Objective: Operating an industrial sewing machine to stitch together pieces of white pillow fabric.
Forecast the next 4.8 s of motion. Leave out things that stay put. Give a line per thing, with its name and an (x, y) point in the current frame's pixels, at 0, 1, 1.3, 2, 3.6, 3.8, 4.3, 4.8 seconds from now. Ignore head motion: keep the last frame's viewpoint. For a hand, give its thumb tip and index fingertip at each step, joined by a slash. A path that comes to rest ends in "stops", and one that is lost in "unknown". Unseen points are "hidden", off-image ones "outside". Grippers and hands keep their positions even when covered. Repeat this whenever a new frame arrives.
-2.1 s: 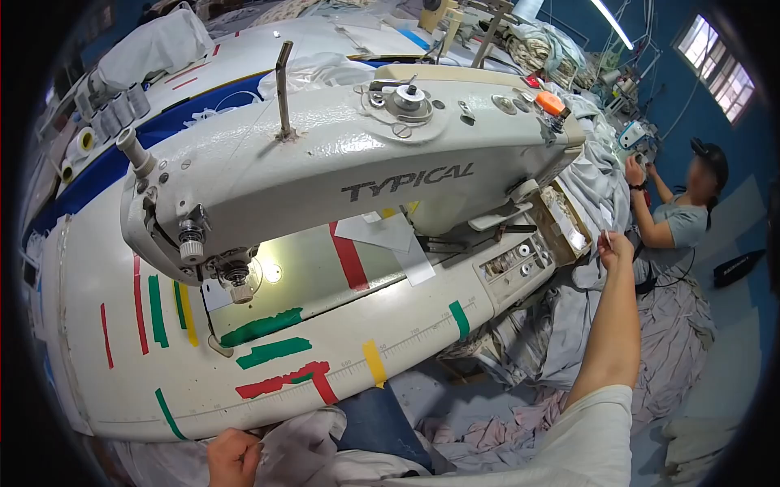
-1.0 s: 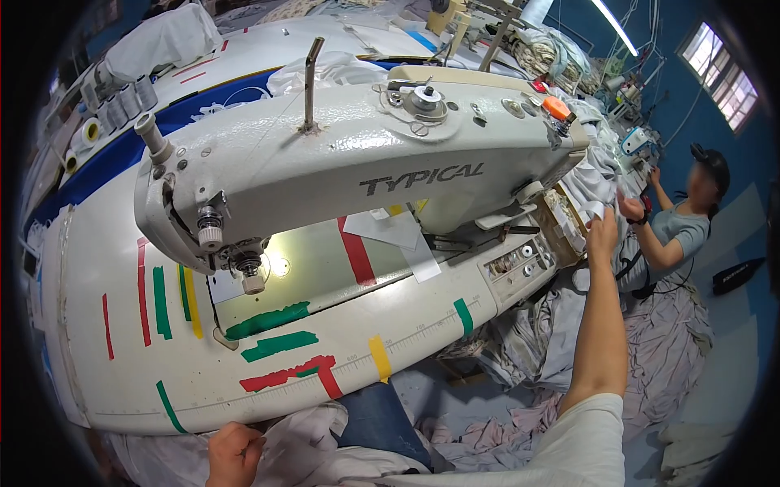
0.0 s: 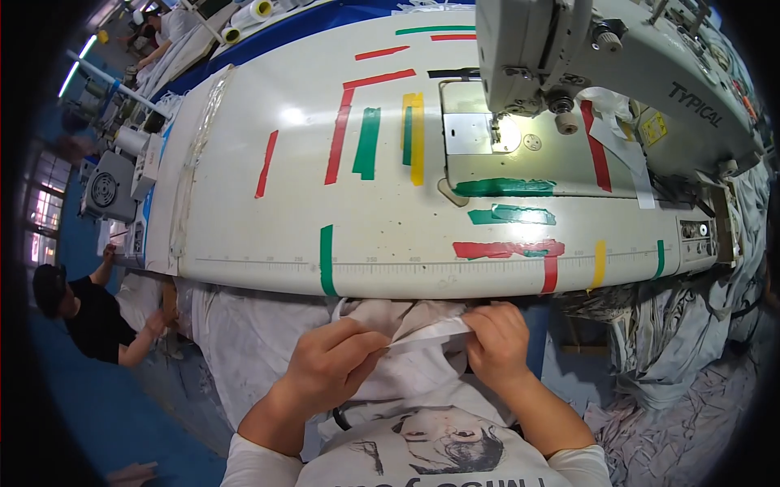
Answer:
white pillow fabric: (408, 359) (403, 356) (416, 354) (419, 345) (368, 361) (367, 360) (363, 358) (368, 354)
left hand: (381, 350)/(386, 343) (268, 374)/(270, 363) (310, 335)/(315, 337) (328, 316)/(331, 317) (341, 327)/(344, 324) (345, 333)/(346, 325) (342, 326)/(332, 323) (337, 302)/(329, 298)
right hand: (471, 333)/(470, 319) (570, 366)/(570, 358) (564, 340)/(565, 334) (576, 316)/(580, 316) (623, 300)/(646, 305) (627, 299)/(649, 304) unknown

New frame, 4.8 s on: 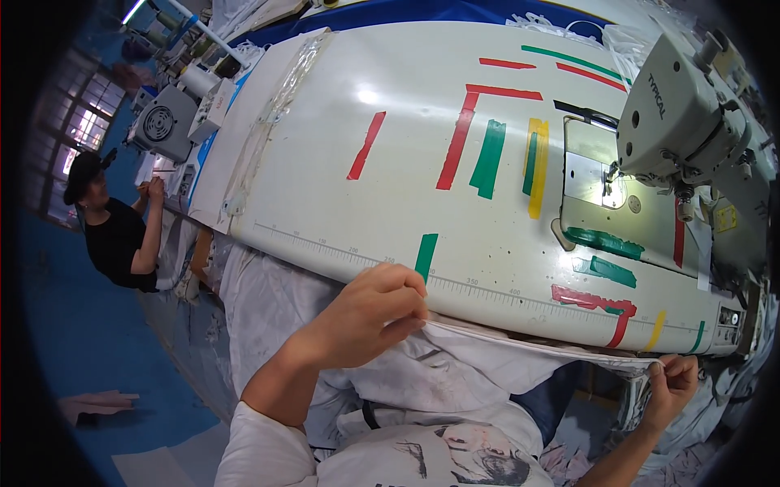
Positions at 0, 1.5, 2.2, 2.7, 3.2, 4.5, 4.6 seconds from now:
white pillow fabric: (433, 371) (483, 335) (494, 336) (456, 342) (451, 346) (582, 302) (579, 301)
left hand: (421, 316)/(415, 310) (407, 279)/(401, 277) (403, 280)/(396, 278) (427, 284)/(422, 282) (418, 283)/(417, 281) (580, 213)/(583, 191) (580, 212)/(583, 190)
right hand: (656, 364)/(670, 374) (638, 344)/(654, 353) (641, 340)/(664, 342) (654, 344)/(673, 344) (654, 346)/(673, 342) (651, 233)/(655, 210) (650, 238)/(655, 214)

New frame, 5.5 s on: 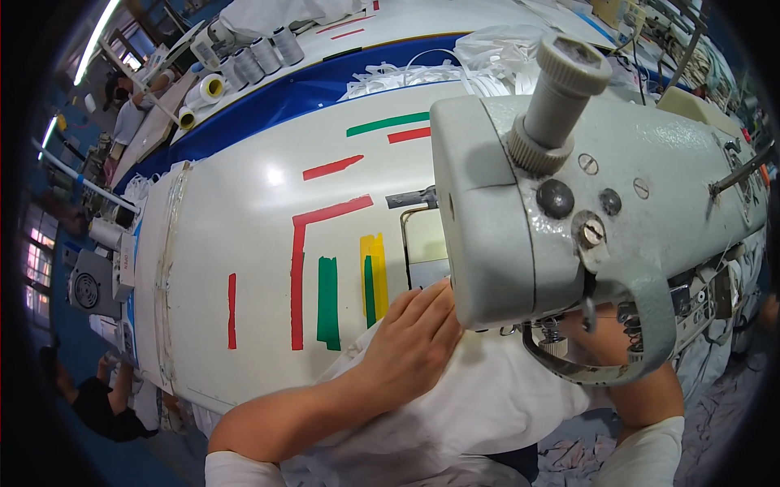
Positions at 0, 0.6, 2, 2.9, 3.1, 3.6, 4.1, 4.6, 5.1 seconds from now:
white pillow fabric: (475, 402) (477, 404) (480, 401) (459, 386) (426, 393) (434, 386) (265, 354) (337, 280) (303, 275)
left hand: (456, 340)/(461, 309) (462, 369)/(464, 330) (454, 352)/(463, 313) (379, 386)/(383, 367) outside/(313, 476) (280, 421)/(287, 413) unknown
right hand: (533, 300)/(536, 261) (566, 315)/(569, 264) (527, 309)/(527, 295) (536, 326)/(541, 292) (564, 380)/(569, 354) (611, 394)/(606, 378) (511, 458)/(502, 449) (452, 470)/(441, 463) (447, 482)/(439, 475)

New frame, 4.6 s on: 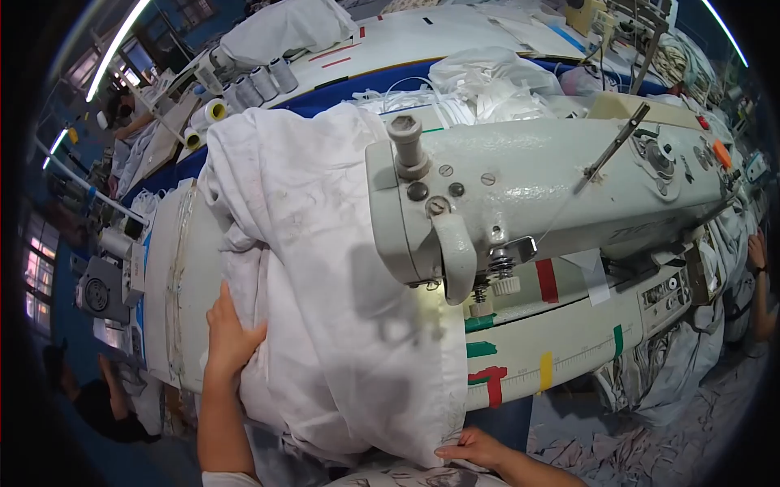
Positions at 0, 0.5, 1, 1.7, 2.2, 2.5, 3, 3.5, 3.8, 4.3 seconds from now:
white pillow fabric: (329, 280) (300, 267) (319, 285) (319, 288) (306, 289) (296, 321) (311, 332) (305, 341) stops
left hand: (259, 315)/(223, 276) (164, 130)/(153, 97) (439, 376)/(442, 333) (317, 337)/(278, 300) (158, 297)/(155, 297) (181, 221)/(159, 192) (296, 400)/(300, 394) (429, 455)/(435, 443) (426, 454)/(433, 451) (425, 456)/(439, 451)
right hand: (437, 455)/(427, 449) (433, 466)/(426, 461) (471, 474)/(468, 468) (456, 453)/(452, 449) (446, 450)/(440, 446) (453, 448)/(446, 437) (443, 450)/(430, 445) (434, 454)/(427, 451) (470, 453)/(474, 448) (458, 443)/(447, 436)

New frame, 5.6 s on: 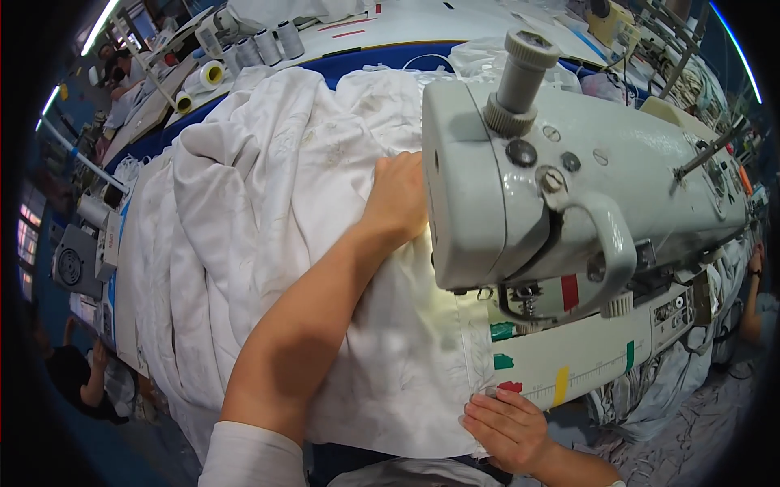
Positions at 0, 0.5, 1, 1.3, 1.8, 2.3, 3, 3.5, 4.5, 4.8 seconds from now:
white pillow fabric: (299, 250) (293, 196) (255, 232) (235, 236) (203, 243) (268, 233) (295, 221) (292, 211) stops
left hand: (436, 187)/(441, 173) (452, 132)/(443, 130) (428, 369)/(426, 359) (447, 301)/(471, 300) (249, 221)/(259, 220) (432, 320)/(453, 303) (429, 374)/(449, 341) (433, 352)/(446, 310) (429, 339)/(437, 295) (429, 340)/(439, 293)
right hand: (481, 435)/(464, 420) (470, 375)/(470, 356) (472, 341)/(462, 320) (479, 326)/(468, 304) (488, 331)/(460, 321) (470, 342)/(446, 322) (464, 368)/(469, 340) (472, 337)/(466, 302) (470, 321)/(471, 294) (474, 325)/(473, 296)

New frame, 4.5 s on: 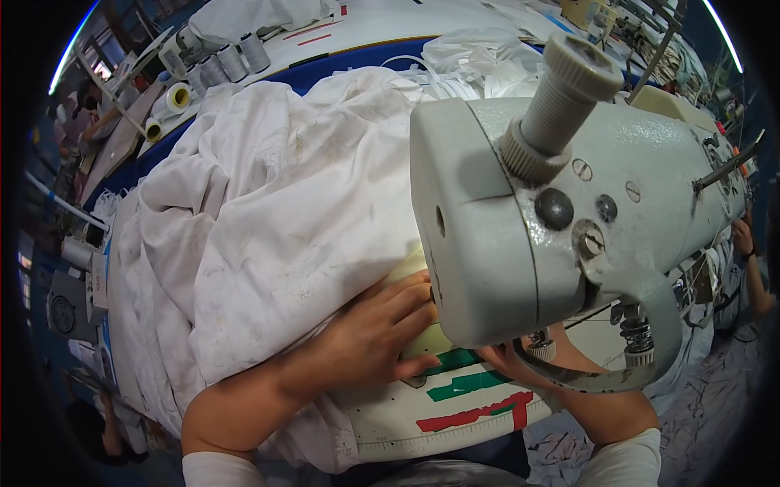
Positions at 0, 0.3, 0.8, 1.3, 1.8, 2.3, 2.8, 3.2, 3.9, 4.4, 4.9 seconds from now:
white pillow fabric: (274, 237) (275, 244) (271, 249) (263, 305) (275, 297) (276, 274) (266, 280) (242, 287) (260, 274) (267, 285) (267, 285)
white ribbon strip: hidden hidden hidden hidden hidden hidden hidden hidden (521, 339) (496, 405) (430, 295)
left hand: (432, 359)/(435, 315) (433, 360)/(437, 314) (238, 387)/(240, 378) (391, 339)/(401, 308) (428, 355)/(436, 309) (424, 353)/(433, 307) (419, 353)/(433, 306) (415, 348)/(419, 302) (419, 367)/(442, 335) (457, 419)/(462, 403) (421, 327)/(427, 317)
right hand: (471, 332)/(469, 305) (476, 335)/(471, 307) (415, 426)/(395, 407) (467, 465)/(454, 459) (461, 479)/(452, 461) (586, 281)/(588, 271) (564, 212)/(568, 216) (557, 215)/(563, 200) (532, 355)/(533, 352) (537, 398)/(550, 394) (533, 314)/(529, 290)

